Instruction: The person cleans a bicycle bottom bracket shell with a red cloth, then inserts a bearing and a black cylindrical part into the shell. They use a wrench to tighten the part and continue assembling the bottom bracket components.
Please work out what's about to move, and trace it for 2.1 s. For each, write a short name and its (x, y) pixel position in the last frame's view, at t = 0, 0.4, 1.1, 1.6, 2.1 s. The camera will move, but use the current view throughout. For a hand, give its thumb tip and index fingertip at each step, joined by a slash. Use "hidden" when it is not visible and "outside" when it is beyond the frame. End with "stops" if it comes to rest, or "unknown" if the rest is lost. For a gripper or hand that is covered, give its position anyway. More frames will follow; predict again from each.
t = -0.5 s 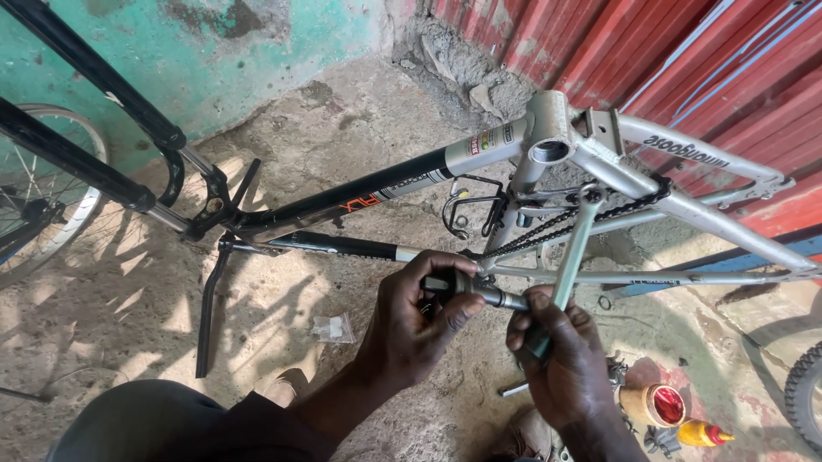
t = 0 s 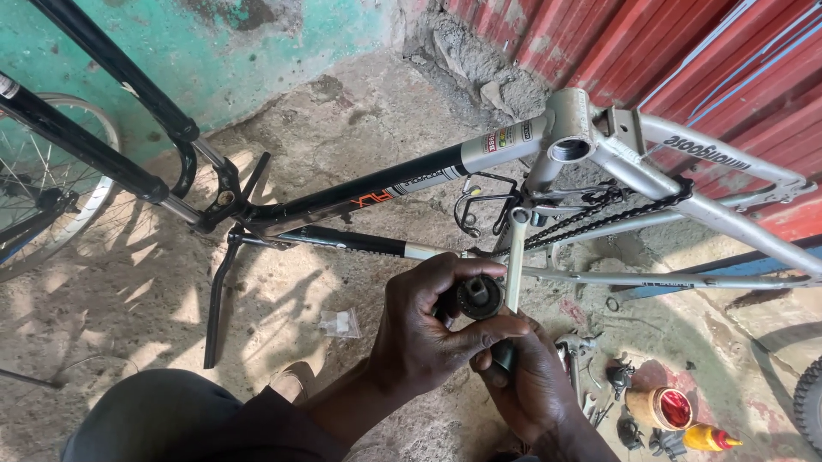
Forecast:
silver wrench: (515, 276) (481, 256) (616, 245) (601, 234) (627, 234)
bottom bracket spindle with bearing: (479, 295) (475, 283) (490, 294) (488, 278) (466, 261)
black cylindrical part: (502, 358) (483, 371) (563, 332) (558, 299) (570, 273)
left hand: (523, 331)/(506, 275) (519, 317)/(491, 279) (488, 327)/(488, 311) (496, 317)/(482, 318) (474, 280)/(511, 273)
right hand: (503, 320)/(488, 314) (482, 334)/(473, 344) (565, 286)/(561, 288) (563, 307)/(547, 277) (578, 287)/(579, 248)

